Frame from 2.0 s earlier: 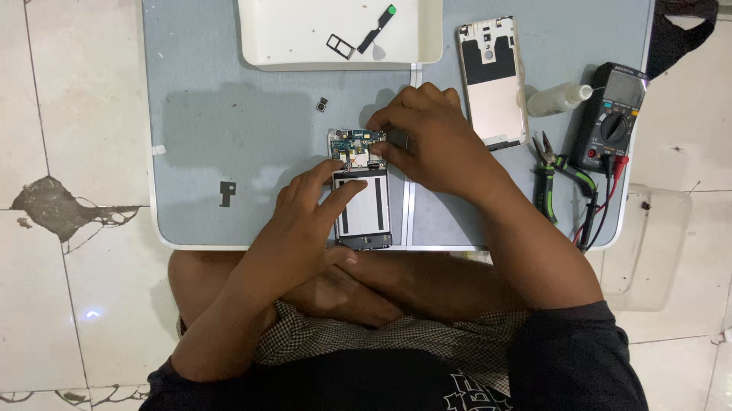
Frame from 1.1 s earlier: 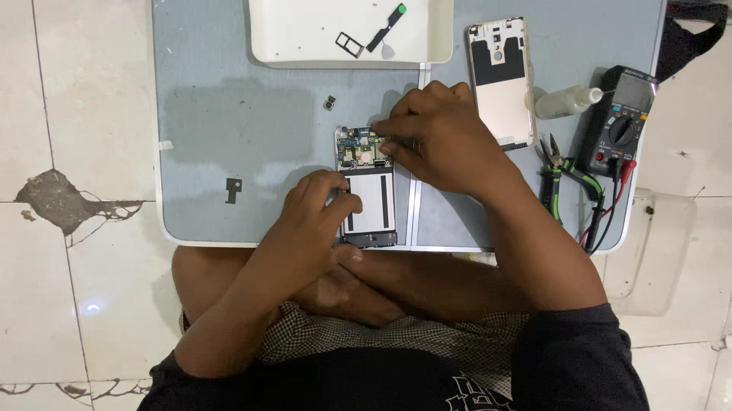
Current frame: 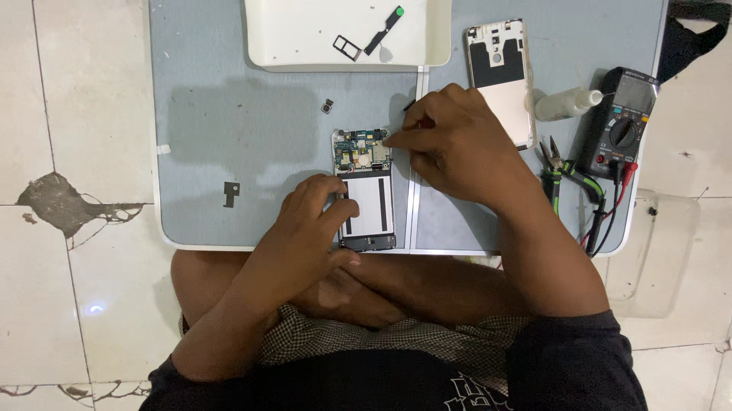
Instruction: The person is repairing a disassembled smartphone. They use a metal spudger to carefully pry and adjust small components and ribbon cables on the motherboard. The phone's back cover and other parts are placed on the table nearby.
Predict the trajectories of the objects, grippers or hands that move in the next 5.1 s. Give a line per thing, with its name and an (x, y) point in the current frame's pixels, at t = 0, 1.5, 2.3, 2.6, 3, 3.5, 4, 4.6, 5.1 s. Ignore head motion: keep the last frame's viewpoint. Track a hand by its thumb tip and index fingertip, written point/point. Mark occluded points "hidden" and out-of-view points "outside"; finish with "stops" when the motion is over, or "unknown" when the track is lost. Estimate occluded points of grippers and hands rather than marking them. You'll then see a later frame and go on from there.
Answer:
opened smartphone with exposed motherboard: (365, 190) (371, 188) (378, 178) (387, 184) (388, 183) (387, 178) (391, 179) (385, 182) (382, 185)
left hand: (352, 256)/(355, 213) (364, 253)/(352, 196) (346, 231)/(330, 209) (324, 187)/(320, 171) (325, 199)/(329, 185) (325, 193)/(330, 174) (339, 204)/(336, 176) (308, 168)/(309, 154) (316, 168)/(329, 171)
right hand: (411, 150)/(394, 146) (383, 171)/(387, 149) (397, 228)/(379, 136) (429, 211)/(376, 154) (406, 213)/(380, 155) (403, 209)/(381, 146) (401, 210)/(384, 148) (399, 212)/(381, 148) (400, 213)/(377, 152)

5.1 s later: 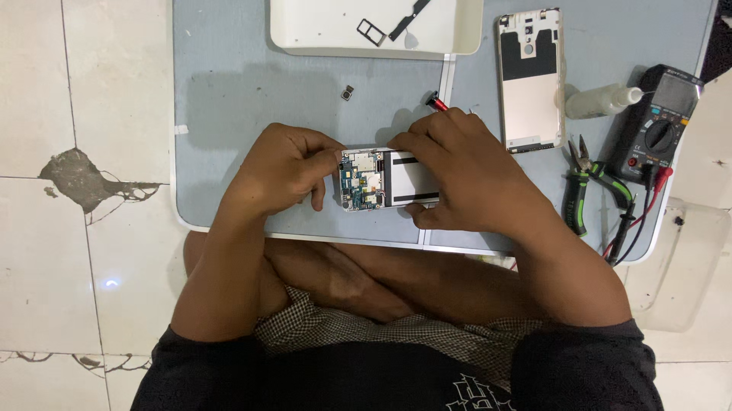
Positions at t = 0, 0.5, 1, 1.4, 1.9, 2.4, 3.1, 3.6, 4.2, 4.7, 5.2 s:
left hand: (333, 158)/(346, 161) (337, 170)/(347, 166) (338, 173)/(342, 171) (336, 173)/(340, 173) (338, 176)/(340, 176) (343, 176)/(351, 173) (338, 176)/(355, 172) (344, 195)/(355, 191) (343, 194)/(358, 189) (350, 186)/(357, 185) (344, 183)/(354, 179)
right hand: (417, 209)/(397, 144) (417, 209)/(395, 145) (417, 208)/(394, 144) (416, 207)/(393, 145) (416, 207)/(392, 146) (411, 207)/(394, 140) (413, 205)/(394, 135) (412, 204)/(393, 135) (413, 202)/(394, 134) (417, 200)/(397, 129) (415, 200)/(397, 128)

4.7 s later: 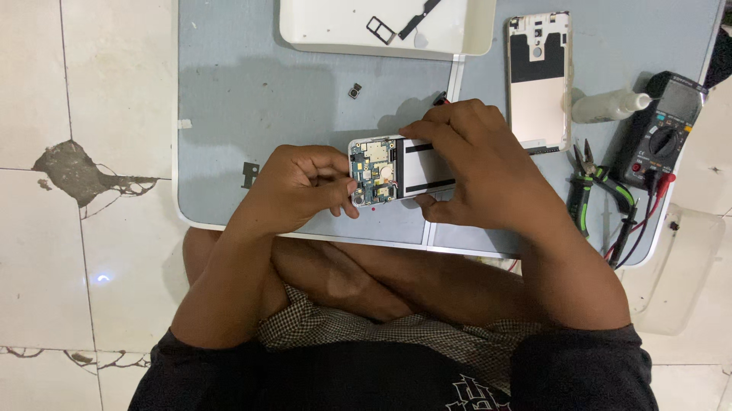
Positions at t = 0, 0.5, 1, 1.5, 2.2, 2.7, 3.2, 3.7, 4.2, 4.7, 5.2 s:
opened smartphone with exposed motherboard: (409, 167) (408, 165) (407, 166) (411, 157) (391, 181) (397, 195) (397, 198) (392, 197) (383, 202) stops
left hand: (356, 185)/(364, 184) (350, 181)/(360, 178) (359, 181)/(350, 183) (338, 164)/(369, 144) (364, 172)/(380, 139) (373, 181)/(388, 144) (376, 176)/(383, 155) (371, 175)/(377, 158) (390, 177)/(371, 147) (388, 173)/(370, 146) (387, 184)/(373, 155)
right hand: (424, 201)/(407, 128) (421, 201)/(406, 128) (420, 205)/(404, 131) (414, 205)/(419, 122) (408, 169)/(424, 116) (425, 158)/(423, 137) (421, 166)/(415, 145) (435, 164)/(421, 146) (420, 174)/(404, 153) (419, 176)/(403, 154) (423, 172)/(408, 157)

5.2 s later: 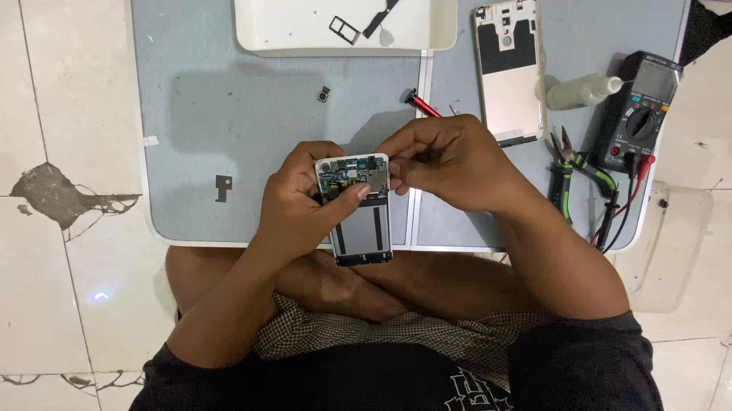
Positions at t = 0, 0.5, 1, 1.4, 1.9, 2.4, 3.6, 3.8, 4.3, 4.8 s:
left hand: (358, 187)/(342, 158) (366, 192)/(350, 165) (362, 193)/(353, 161) (362, 194)/(351, 161) (364, 194)/(352, 161) (359, 191)/(350, 160) (365, 182)/(353, 158) (367, 180)/(351, 158) stops
right hand: (394, 172)/(378, 158) (395, 173)/(384, 162) (391, 180)/(387, 168) (391, 183)/(383, 174) (392, 178)/(388, 173) (390, 179)/(383, 172) (379, 191)/(371, 172) (380, 189)/(371, 171) stops

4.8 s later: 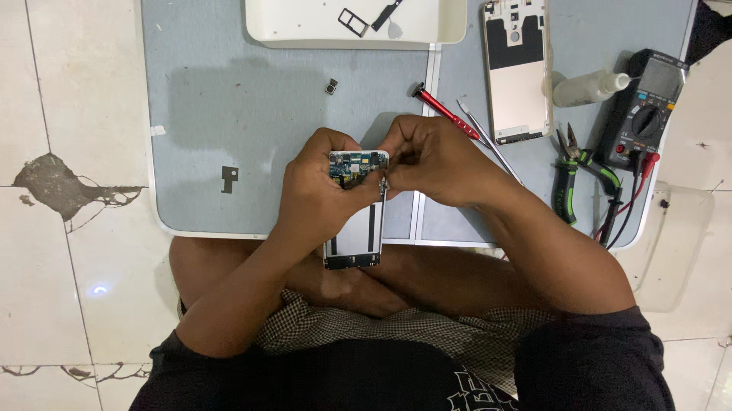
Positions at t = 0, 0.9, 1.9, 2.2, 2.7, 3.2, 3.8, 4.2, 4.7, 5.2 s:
opened smartphone with exposed motherboard: (355, 210) (357, 208) (367, 188) stops
left hand: (375, 171)/(356, 153) (370, 166)/(358, 153) (333, 148)/(317, 110) (332, 159)/(326, 138) (342, 177)/(334, 148) (349, 197)/(339, 151) (364, 203)/(355, 164) (376, 210)/(370, 174) (349, 187)/(341, 162) (334, 174)/(332, 156)
right hand: (382, 179)/(377, 161) (385, 171)/(378, 159) (402, 142)/(393, 130) (407, 139)/(396, 126) (404, 138)/(394, 117) (406, 139)/(394, 122) (418, 132)/(409, 112) (399, 158)/(389, 146) (396, 174)/(390, 167) (372, 167)/(361, 160)

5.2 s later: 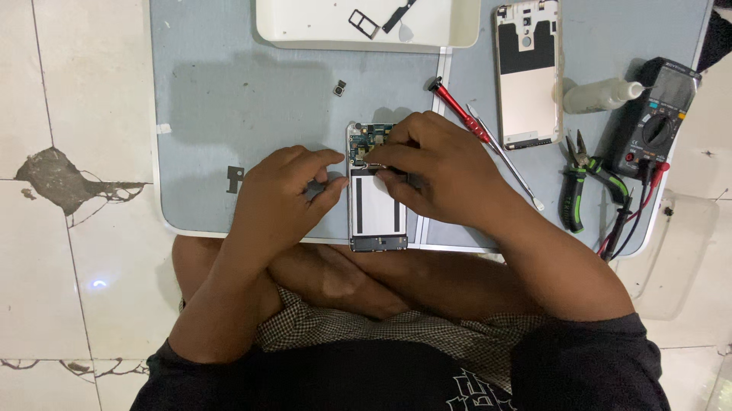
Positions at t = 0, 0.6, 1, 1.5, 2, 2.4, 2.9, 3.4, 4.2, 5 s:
left hand: (341, 176)/(340, 158) (340, 179)/(339, 159) (341, 180)/(340, 159) (345, 180)/(338, 172) (345, 180)/(336, 176) (345, 179)/(336, 177) (344, 181)/(337, 179) (344, 179)/(339, 173) (344, 176)/(338, 163) (354, 185)/(343, 160)
right hand: (381, 170)/(370, 163) (375, 172)/(367, 171) (373, 180)/(366, 175) (374, 178)/(359, 168) (372, 182)/(364, 174) (379, 185)/(366, 173) (375, 187)/(361, 169) (368, 192)/(358, 165) (385, 153)/(375, 128) (373, 213)/(376, 118)

